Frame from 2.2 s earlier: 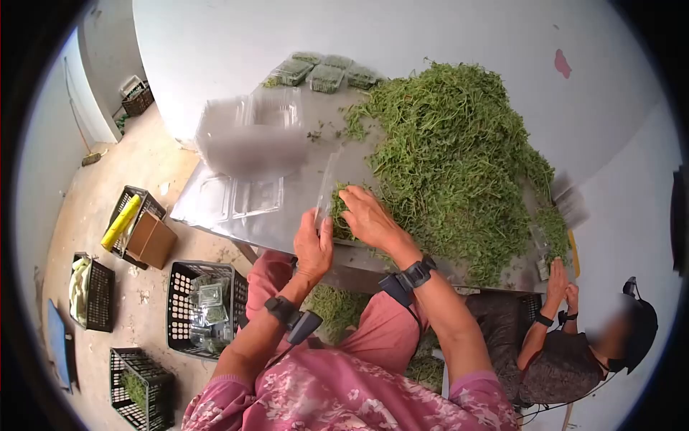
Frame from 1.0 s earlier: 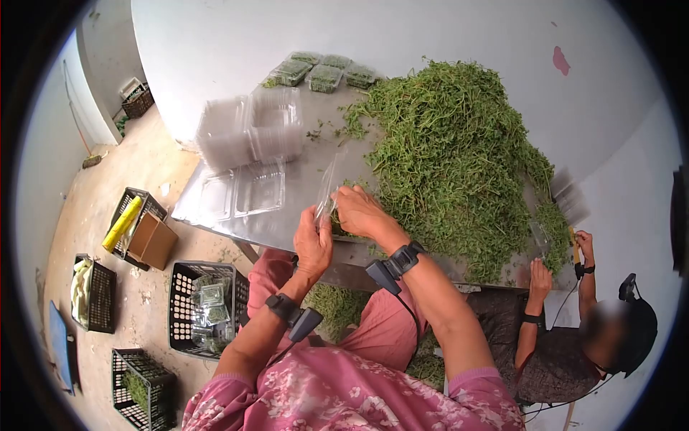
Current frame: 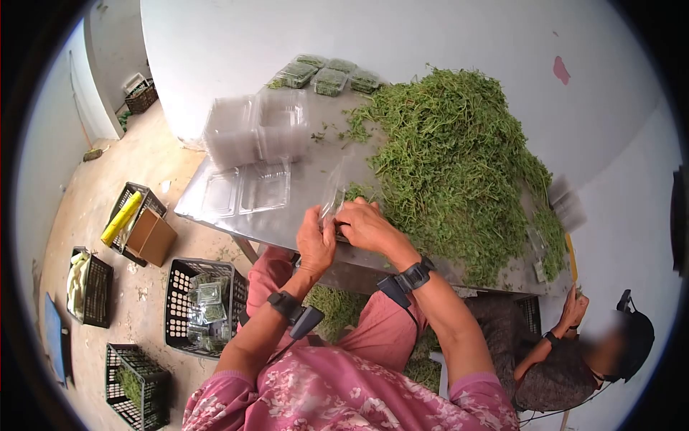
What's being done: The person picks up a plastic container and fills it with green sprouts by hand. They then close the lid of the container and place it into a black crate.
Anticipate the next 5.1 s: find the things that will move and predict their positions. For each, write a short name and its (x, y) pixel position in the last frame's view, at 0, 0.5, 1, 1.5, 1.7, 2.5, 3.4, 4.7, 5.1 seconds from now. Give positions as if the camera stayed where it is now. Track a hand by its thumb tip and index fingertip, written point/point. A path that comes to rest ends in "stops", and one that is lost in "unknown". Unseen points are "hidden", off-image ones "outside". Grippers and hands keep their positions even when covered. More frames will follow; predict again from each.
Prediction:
small bunch of green sprouts: hidden hidden hidden hidden hidden hidden (415, 173) (354, 192) hidden
right hand: (345, 227)/(341, 223) (362, 208)/(358, 203) (356, 209)/(351, 207) (350, 222)/(344, 212) (376, 207)/(378, 196) (396, 206)/(415, 187) (406, 176)/(410, 168) (365, 202)/(360, 198) (367, 199)/(368, 188)

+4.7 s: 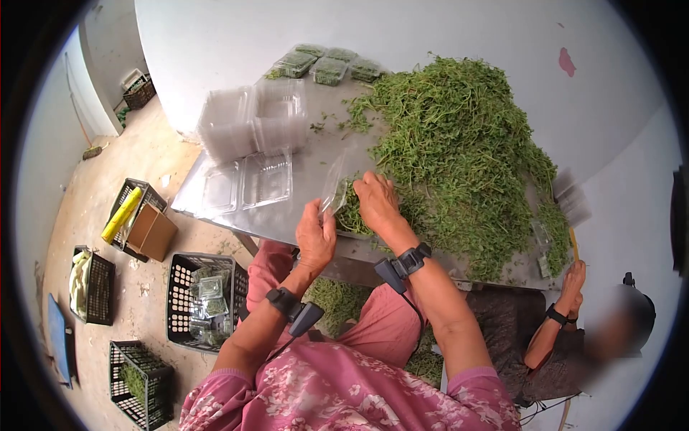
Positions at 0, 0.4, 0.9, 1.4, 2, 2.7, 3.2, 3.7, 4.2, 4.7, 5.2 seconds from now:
right hand: (366, 194)/(361, 190) (368, 192)/(369, 180) (350, 204)/(348, 203) (384, 188)/(383, 174) (363, 183)/(368, 172) (359, 188)/(359, 181) (357, 193)/(356, 185) (385, 214)/(387, 206) (375, 221)/(376, 219) (365, 223)/(366, 221) (350, 219)/(358, 219)

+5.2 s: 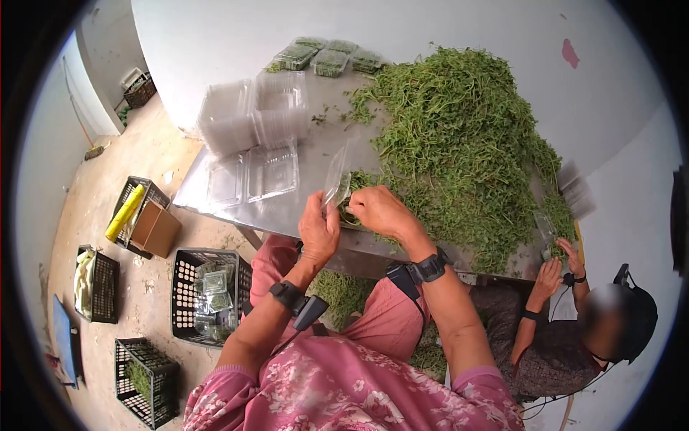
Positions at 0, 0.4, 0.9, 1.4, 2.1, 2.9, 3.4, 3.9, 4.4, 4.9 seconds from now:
right hand: (353, 211)/(361, 211) (353, 214)/(357, 211) (358, 217)/(354, 215) (390, 191)/(393, 188) (379, 194)/(378, 190) (373, 216)/(367, 219) (352, 195)/(348, 195) (354, 203)/(346, 193) (430, 197)/(444, 185) (401, 223)/(411, 203)

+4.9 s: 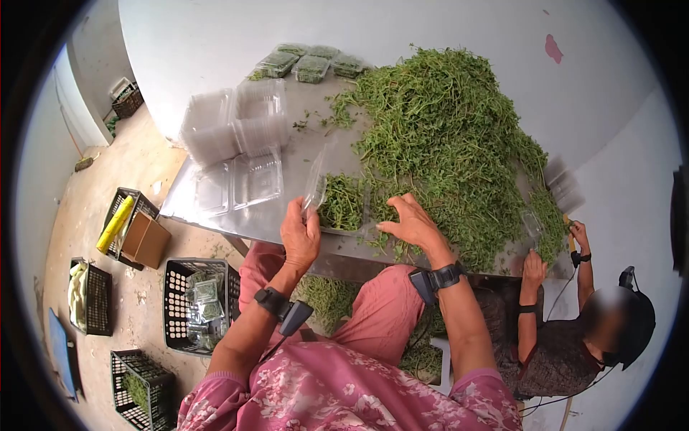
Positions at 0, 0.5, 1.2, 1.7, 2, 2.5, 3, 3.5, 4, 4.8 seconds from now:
small bunch of green sprouts: hidden (385, 219) (400, 203) (386, 187) (399, 187) (389, 190) (339, 213) hidden hidden hidden
right hand: (382, 226)/(392, 205) (387, 223)/(389, 220) (399, 208)/(399, 201) (389, 190)/(390, 180) (398, 191)/(398, 181) (387, 196)/(387, 186) (344, 221)/(340, 206) (345, 223)/(348, 218) (345, 221)/(342, 219) (338, 224)/(339, 212)

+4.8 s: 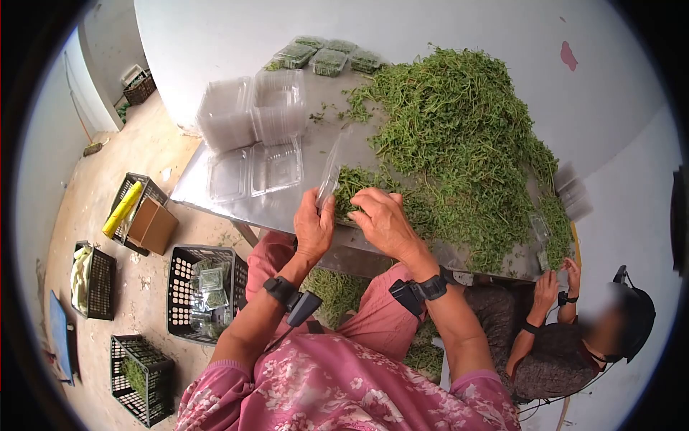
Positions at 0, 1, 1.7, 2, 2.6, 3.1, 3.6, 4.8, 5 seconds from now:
small bunch of green sprouts: hidden hidden (461, 187) (459, 185) (445, 197) (435, 199) (438, 189) (372, 190) (374, 186)
right hand: (354, 215)/(356, 204) (412, 209)/(416, 196) (464, 195)/(463, 180) (459, 187)/(458, 175) (443, 209)/(442, 188) (434, 206)/(434, 194) (435, 193)/(438, 184) (380, 196)/(382, 185) (385, 187)/(382, 177)

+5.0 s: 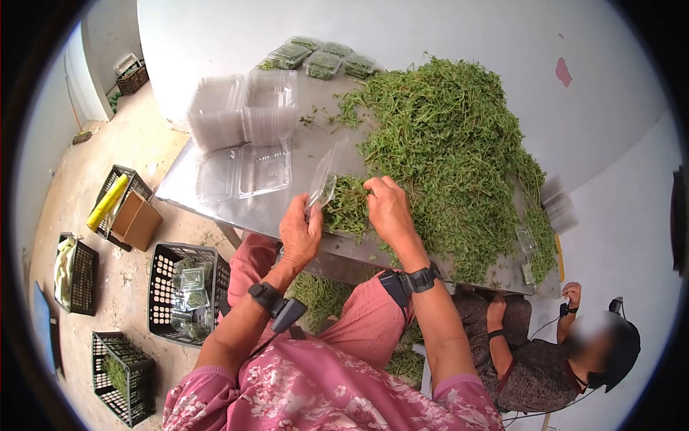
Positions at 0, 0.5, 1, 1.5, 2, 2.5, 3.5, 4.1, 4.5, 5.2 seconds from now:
small bunch of green sprouts: hidden hidden hidden hidden hidden hidden hidden (413, 204) (409, 204) (390, 176)
right hand: (373, 196)/(370, 186) (364, 198)/(365, 188) (364, 196)/(365, 192) (367, 192)/(363, 187) (351, 206)/(349, 198) (359, 202)/(356, 190) (420, 211)/(429, 202) (406, 211)/(419, 202) (405, 211)/(412, 205) (388, 182)/(389, 180)

